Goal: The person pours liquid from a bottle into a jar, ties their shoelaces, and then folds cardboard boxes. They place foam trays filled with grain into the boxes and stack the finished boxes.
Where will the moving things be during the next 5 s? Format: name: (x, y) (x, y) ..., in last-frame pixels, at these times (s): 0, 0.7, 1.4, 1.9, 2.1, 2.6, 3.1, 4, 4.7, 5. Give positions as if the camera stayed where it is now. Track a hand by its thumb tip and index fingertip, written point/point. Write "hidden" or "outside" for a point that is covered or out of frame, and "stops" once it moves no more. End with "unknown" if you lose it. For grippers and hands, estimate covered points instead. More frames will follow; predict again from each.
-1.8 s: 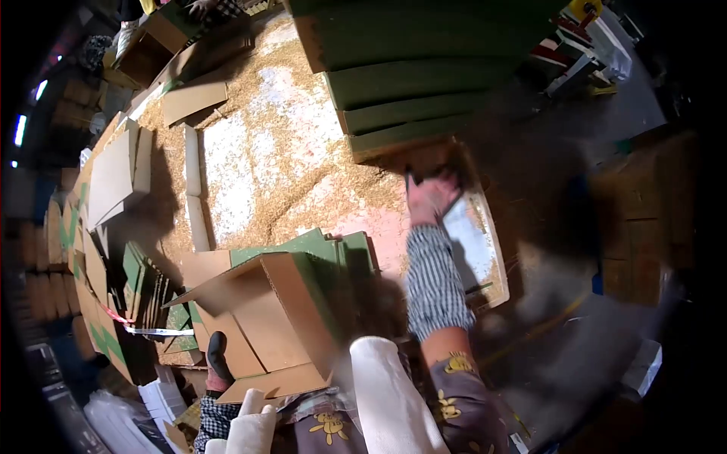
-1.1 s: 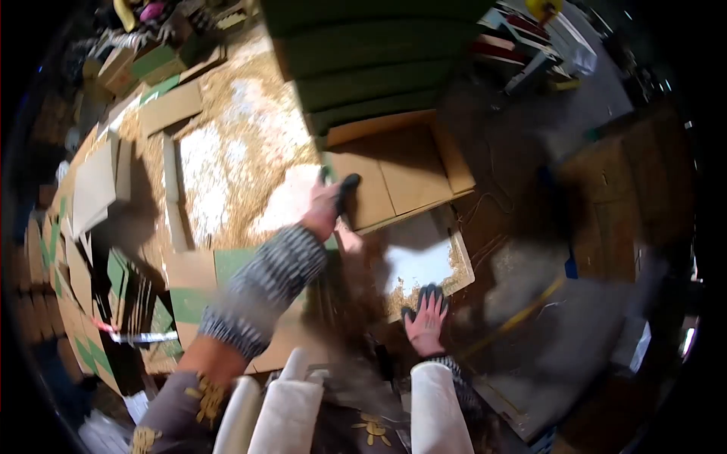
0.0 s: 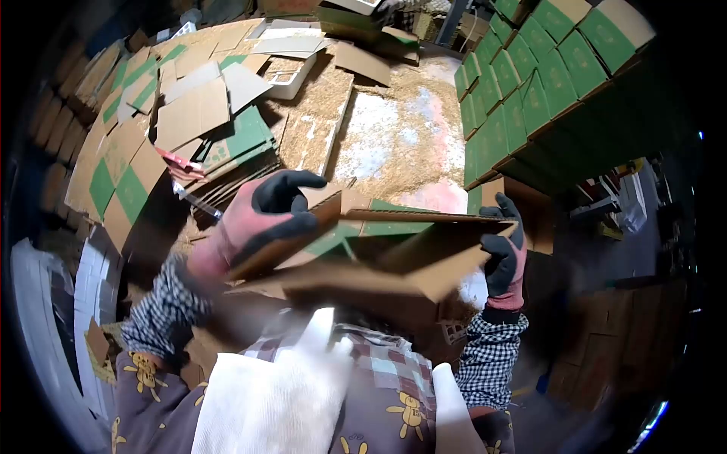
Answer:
green and brown cardboard box: (375, 250) (384, 233) (375, 235) (347, 236) (348, 238) (372, 236) (379, 262) (380, 218) (382, 226) (376, 228)
white foam tray of grain: (307, 145) (307, 145) (307, 145) (305, 158) (315, 164) (352, 117) (392, 188) (374, 221) hidden hidden
brown cardboard insert sheet: (193, 113) (193, 113) (193, 113) (193, 113) (193, 113) (193, 113) (193, 113) (217, 123) (390, 230) (372, 233)
left hand: (317, 224)/(325, 188) (312, 215)/(316, 200) (305, 239)/(301, 205) (309, 273)/(297, 242) (311, 270)/(300, 245) (312, 235)/(302, 204) (336, 185)/(341, 176) (216, 143)/(217, 125) (372, 240)/(387, 215) (347, 222)/(316, 197)
right hand: (492, 233)/(494, 201) (389, 313)/(413, 252) (407, 159)/(404, 155) (338, 144)/(351, 138) (354, 152)/(354, 157) (384, 94)/(381, 96) (462, 201)/(450, 199) (422, 234)/(433, 208) (461, 230)/(458, 211) (403, 236)/(424, 224)

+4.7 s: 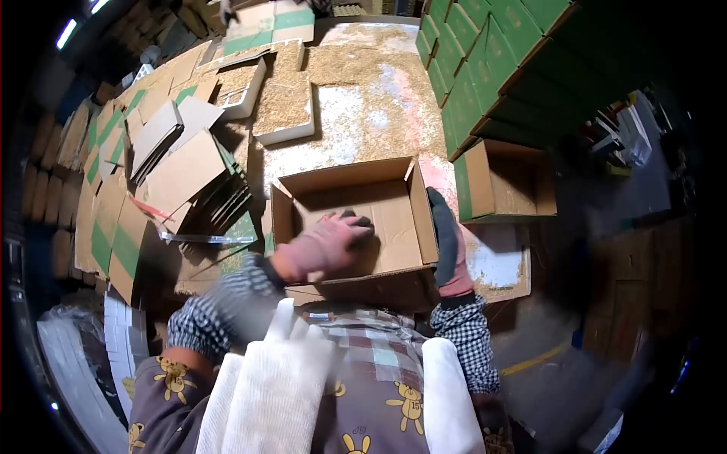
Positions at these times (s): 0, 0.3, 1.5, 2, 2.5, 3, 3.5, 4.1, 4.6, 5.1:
green and brown cardboard box: (354, 227) (355, 227) (519, 174) stops
green and brown cardboard box: (264, 230) (264, 230) (341, 241) (324, 251) (294, 228) (303, 190) (299, 204) (312, 230) (312, 228) (325, 226)
white foam tray of grain: (284, 108) (284, 108) (284, 108) (284, 108) (284, 108) (284, 108) (284, 108) (284, 108) (299, 140) (332, 104)
brown cardboard insert sheet: (369, 227) (353, 232) (353, 232) hidden hidden hidden hidden hidden hidden hidden
left hand: (344, 247)/(355, 217) (318, 232)/(285, 212) (302, 258)/(278, 229) (283, 298)/(311, 285) (268, 172)/(254, 137) (261, 211)/(242, 173) (255, 213)/(264, 181) (246, 242)/(233, 213) (241, 238)/(230, 211) (253, 204)/(247, 186)
right hand: (438, 215)/(432, 194) (385, 230)/(408, 210) (403, 267)/(410, 259) (433, 229)/(453, 194) (359, 172)/(421, 124) (337, 142)/(346, 112) (361, 287)/(372, 255) (303, 108)/(314, 119) (329, 138)/(339, 129) (404, 93)/(395, 85)

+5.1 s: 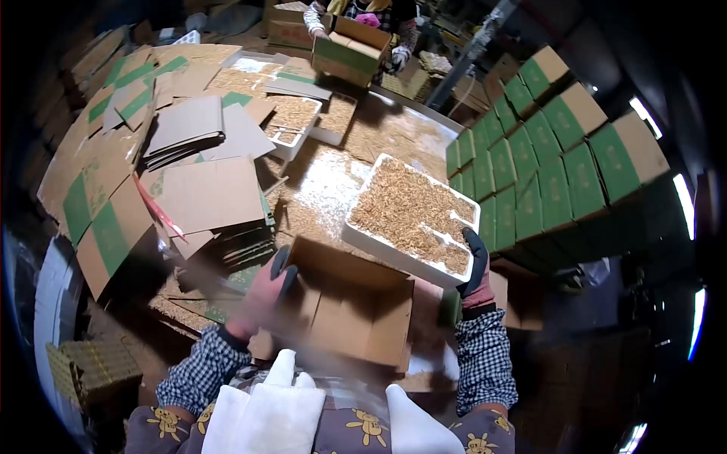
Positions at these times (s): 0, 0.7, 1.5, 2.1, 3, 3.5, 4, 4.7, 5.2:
green and brown cardboard box: (344, 306) (360, 311) (359, 302) (354, 310) (512, 295) (515, 288) (520, 298) stops
green and brown cardboard box: (420, 350) (420, 350) (420, 350) (420, 350) (420, 350) (420, 350) (420, 350) (357, 323) (355, 347)
white foam tray of grain: (411, 218) (361, 292) hidden hidden hidden hidden hidden hidden hidden
brown cardboard insert sheet: (210, 195) (210, 195) (359, 300) (550, 296) (550, 296) (550, 296) (550, 296) hidden hidden
left hand: (295, 270)/(287, 247) (267, 248)/(265, 219) (342, 341)/(358, 323) (321, 301)/(316, 289) (486, 289)/(490, 282) (486, 271)/(485, 260) (496, 285)/(492, 265) (294, 330)/(283, 304) (281, 353)/(301, 322)
right hand: (467, 233)/(457, 218) (398, 297)/(421, 283) (424, 304)/(431, 280) (382, 323)/(400, 297) (521, 338)/(515, 327) (521, 344)/(511, 337) (525, 338)/(516, 333) (401, 366)/(426, 349) (448, 328)/(461, 301)

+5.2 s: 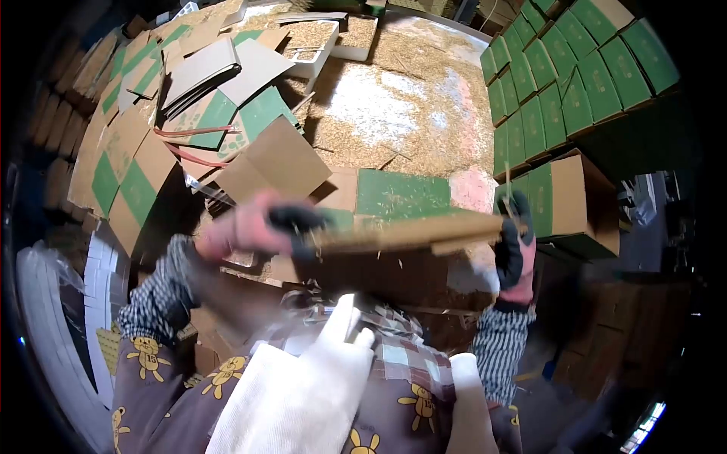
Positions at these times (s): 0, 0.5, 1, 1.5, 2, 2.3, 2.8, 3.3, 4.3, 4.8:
green and brown cardboard box: (392, 236) (384, 208) (390, 209) (379, 215) (391, 209) (422, 194) (459, 195) (445, 221) (459, 169) (502, 183)
white foam tray of grain: hidden hidden (228, 242) (228, 242) (228, 242) (228, 242) (231, 220) (212, 262) (246, 195) (209, 127)
left hand: (305, 254)/(329, 216) (305, 260)/(342, 220) (330, 207)/(326, 177) (278, 232)/(257, 200) (148, 207)/(125, 200) (234, 212)/(217, 211) (227, 245)/(215, 263) (183, 297)/(179, 289) (196, 258)/(185, 237) (182, 184)/(167, 168)
right hand: (504, 224)/(516, 196) (427, 177)/(458, 148) (424, 280)/(453, 238) (439, 250)/(464, 218) (458, 235)/(480, 209) (487, 220)/(510, 195) (520, 214)/(541, 184) (512, 240)/(537, 202) (517, 171)/(523, 136) (570, 209)/(579, 160)

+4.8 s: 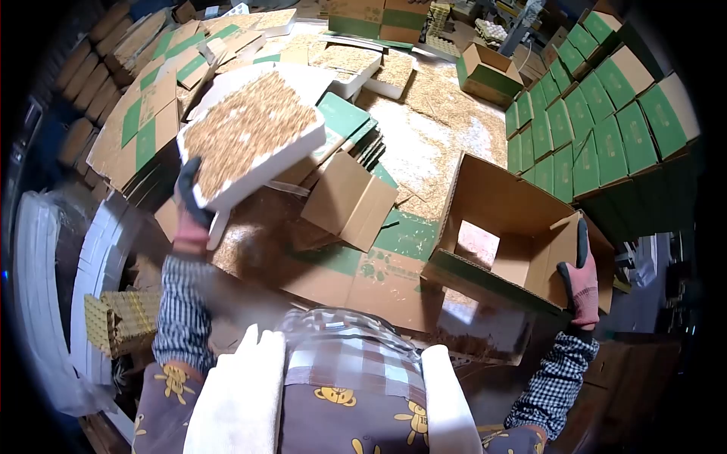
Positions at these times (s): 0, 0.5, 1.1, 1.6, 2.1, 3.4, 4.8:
green and brown cardboard box: (505, 233) (487, 267) (453, 235) (432, 227) (445, 225) (375, 267) (413, 292)
white foam tray of grain: (250, 134) (288, 134) (288, 134) (288, 134) (288, 134) (333, 151) (406, 289)
creased cardboard insert sheet: (349, 201) (349, 201) (349, 201) (349, 201) (349, 201) (349, 201) (366, 222)
left hand: (215, 180)/(203, 161) (300, 230)/(304, 167) (392, 232)/(398, 197) (327, 270)/(368, 239) (361, 232)/(364, 211) (354, 259)/(337, 229) (335, 249)/(331, 234)
right hand: (564, 262)/(579, 218) (575, 267)/(566, 253) (505, 250)/(538, 220) (461, 227)/(493, 202) (450, 298)/(493, 256) (380, 161)/(379, 154) (456, 295)/(461, 274)

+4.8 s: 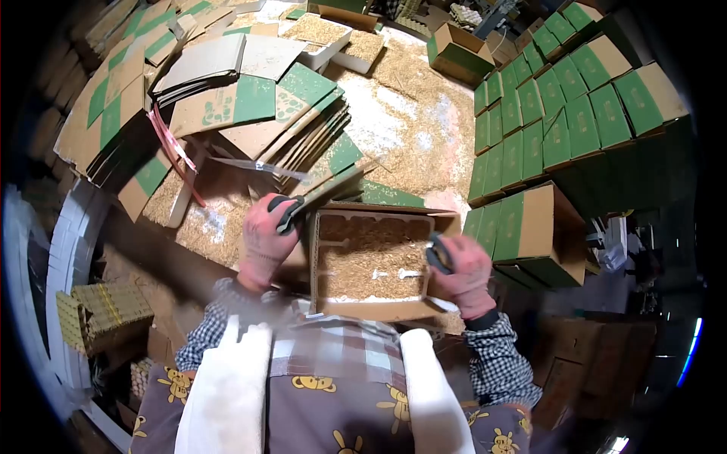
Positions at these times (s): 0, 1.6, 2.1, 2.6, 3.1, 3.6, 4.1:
green and brown cardboard box: (381, 261) (383, 241) (413, 232) (529, 189) (550, 225) (561, 235) (561, 235)
green and brown cardboard box: (386, 197) (386, 197) (386, 197) (386, 197) (386, 197) (372, 239) (409, 238)
creased cardboard insert sheet: (329, 188) (394, 238) stops
left hand: (297, 216)/(293, 199) (364, 199)/(372, 165) (341, 220)/(349, 201) (504, 184)/(498, 168) (550, 204)/(539, 200) (348, 283)/(343, 237) (292, 253)/(319, 241)
right hand: (425, 264)/(430, 243) (471, 269)/(462, 250) (462, 264)/(462, 243) (557, 289)/(553, 277) (558, 285)/(551, 274) (393, 299)/(416, 275) (450, 242)/(459, 226)

